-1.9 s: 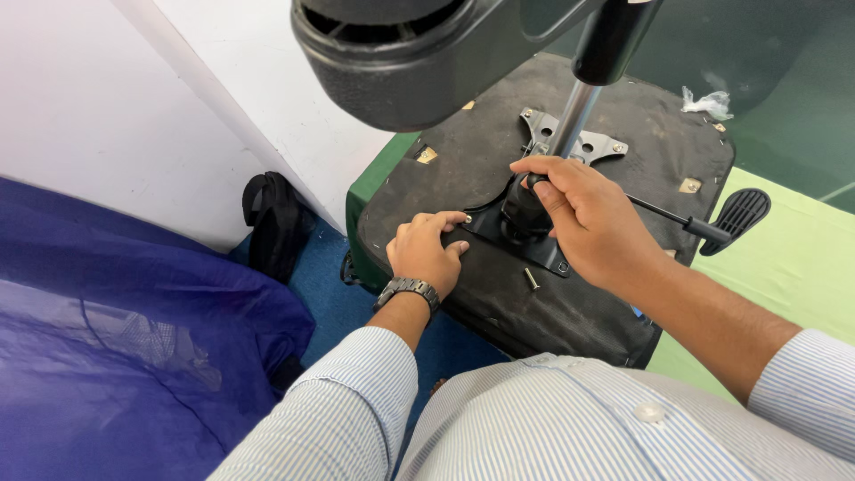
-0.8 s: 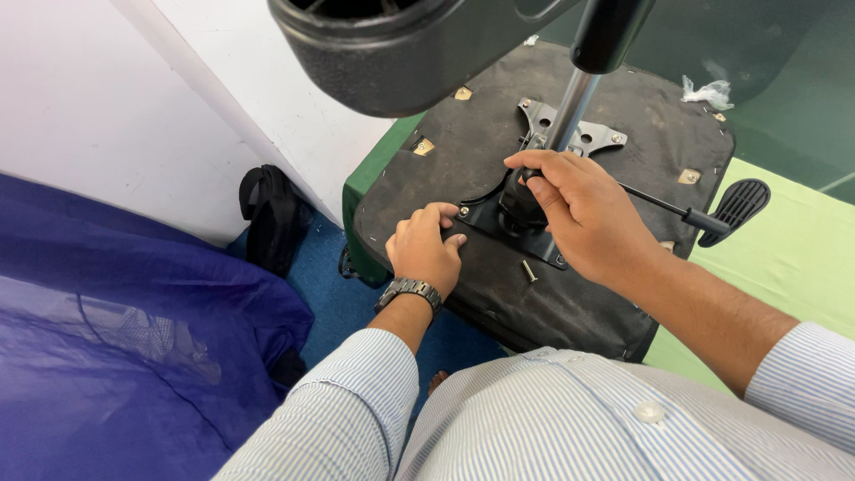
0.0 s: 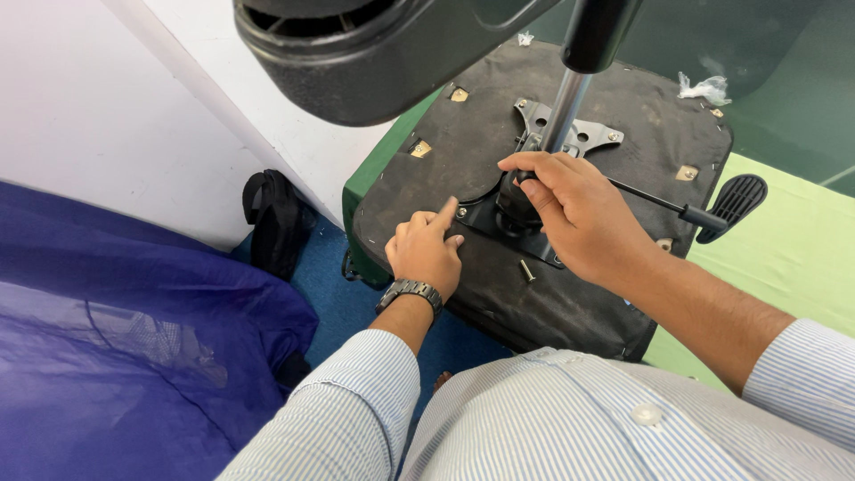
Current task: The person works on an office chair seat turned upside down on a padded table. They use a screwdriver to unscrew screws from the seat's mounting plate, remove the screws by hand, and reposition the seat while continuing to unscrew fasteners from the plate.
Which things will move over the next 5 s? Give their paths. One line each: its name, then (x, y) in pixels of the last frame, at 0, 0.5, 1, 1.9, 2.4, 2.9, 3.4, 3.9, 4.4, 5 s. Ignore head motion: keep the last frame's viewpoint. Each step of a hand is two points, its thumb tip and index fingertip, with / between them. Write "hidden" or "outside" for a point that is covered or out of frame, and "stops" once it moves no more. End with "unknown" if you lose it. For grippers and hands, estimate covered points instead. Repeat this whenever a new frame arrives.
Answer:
left hand: (460, 240)/(457, 202) (459, 240)/(456, 202) (459, 239)/(451, 198) (461, 242)/(460, 208) (460, 242)/(460, 216) (459, 240)/(451, 203) (459, 242)/(463, 212) (466, 220)/(465, 217) (470, 214)/(467, 220) (472, 209)/(469, 212)

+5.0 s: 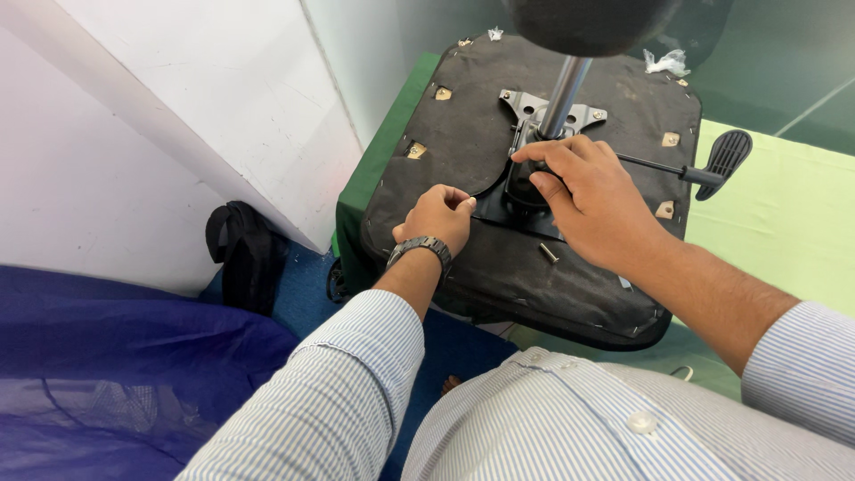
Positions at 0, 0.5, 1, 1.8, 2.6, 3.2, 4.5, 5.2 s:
black-handled screwdriver: (533, 171) (534, 168) (536, 173) (533, 154) (520, 152) (499, 132) (481, 112) (480, 105)
silver screw: (484, 211) (496, 217) (524, 241) (551, 225) stops
black office chair seat with base: (537, 188) (537, 188) (537, 188) (545, 174) (569, 183) (565, 184) (567, 174) (558, 160)
left hand: (470, 203)/(466, 206) (495, 226)/(493, 224) (513, 255)/(510, 249) (418, 238)/(419, 226) (437, 228)/(410, 201) (449, 219)/(424, 197) (467, 193)/(466, 169) (468, 194)/(467, 172)
right hand: (538, 180)/(518, 157) (542, 174)/(521, 152) (538, 182)/(518, 158) (528, 152)/(507, 131) (512, 130)/(508, 93) (508, 107)/(496, 72) (498, 101)/(486, 70) (495, 91)/(485, 63)

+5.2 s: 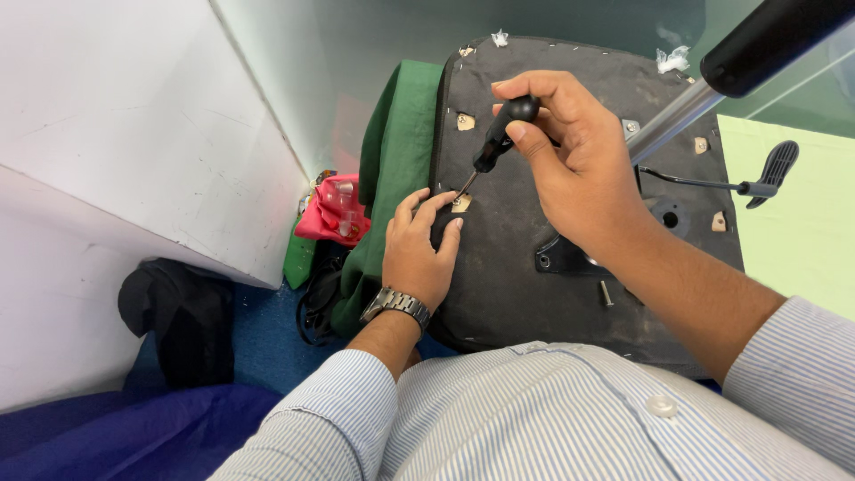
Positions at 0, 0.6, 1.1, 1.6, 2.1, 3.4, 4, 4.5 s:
right hand: (511, 127)/(500, 94) (510, 128)/(497, 92) (489, 134)/(486, 95) (508, 133)/(489, 99) (491, 141)/(487, 94) (496, 139)/(486, 109) (492, 143)/(477, 113) (484, 125)/(486, 91)

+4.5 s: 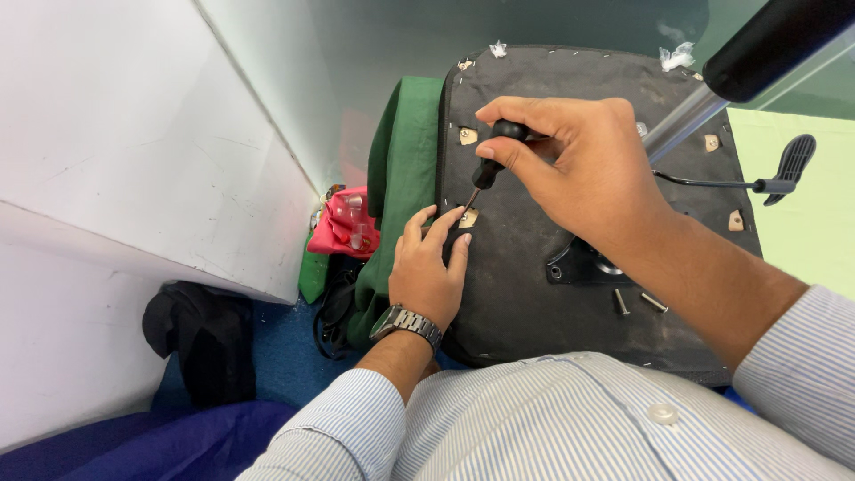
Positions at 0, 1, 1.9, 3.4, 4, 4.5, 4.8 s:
right hand: (484, 146)/(483, 111) (482, 179)/(471, 136) (511, 166)/(496, 116) (493, 175)/(475, 158) (498, 169)/(478, 130) (481, 171)/(466, 132) (499, 165)/(477, 113)

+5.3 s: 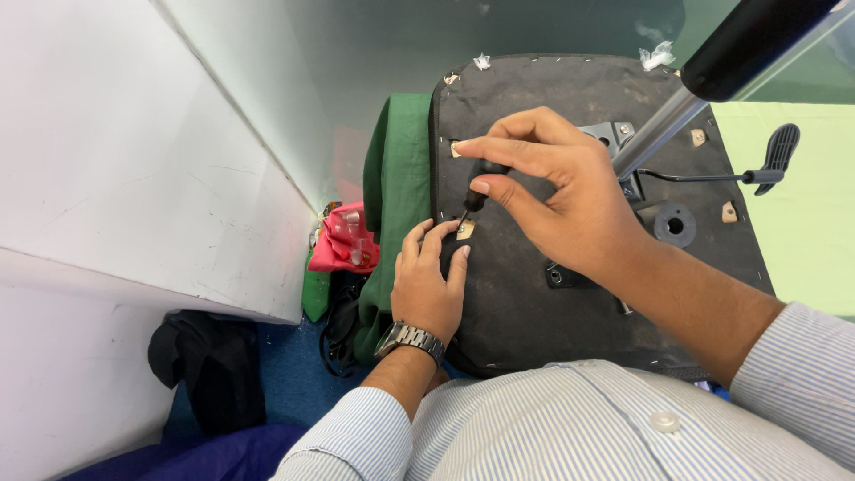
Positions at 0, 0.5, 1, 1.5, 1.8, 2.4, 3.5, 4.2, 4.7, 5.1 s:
right hand: (479, 188)/(461, 149) (470, 195)/(456, 167) (474, 196)/(458, 162) (482, 186)/(459, 150) (482, 181)/(457, 150) (480, 186)/(458, 150) (468, 199)/(451, 170) (478, 195)/(454, 158) (475, 191)/(465, 152) (488, 186)/(454, 156)

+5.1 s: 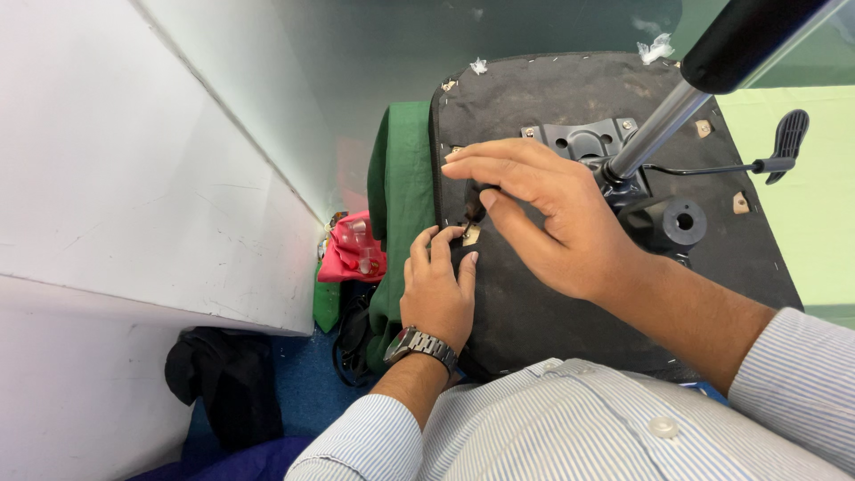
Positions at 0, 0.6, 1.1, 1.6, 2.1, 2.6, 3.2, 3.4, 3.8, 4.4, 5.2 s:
right hand: (489, 196)/(452, 168) (479, 206)/(448, 179) (484, 191)/(452, 140) (483, 197)/(461, 157) (471, 213)/(460, 163) (467, 215)/(447, 185) (474, 220)/(460, 191) (484, 199)/(462, 174) (487, 204)/(468, 175) (481, 214)/(464, 186) (486, 189)/(460, 161)

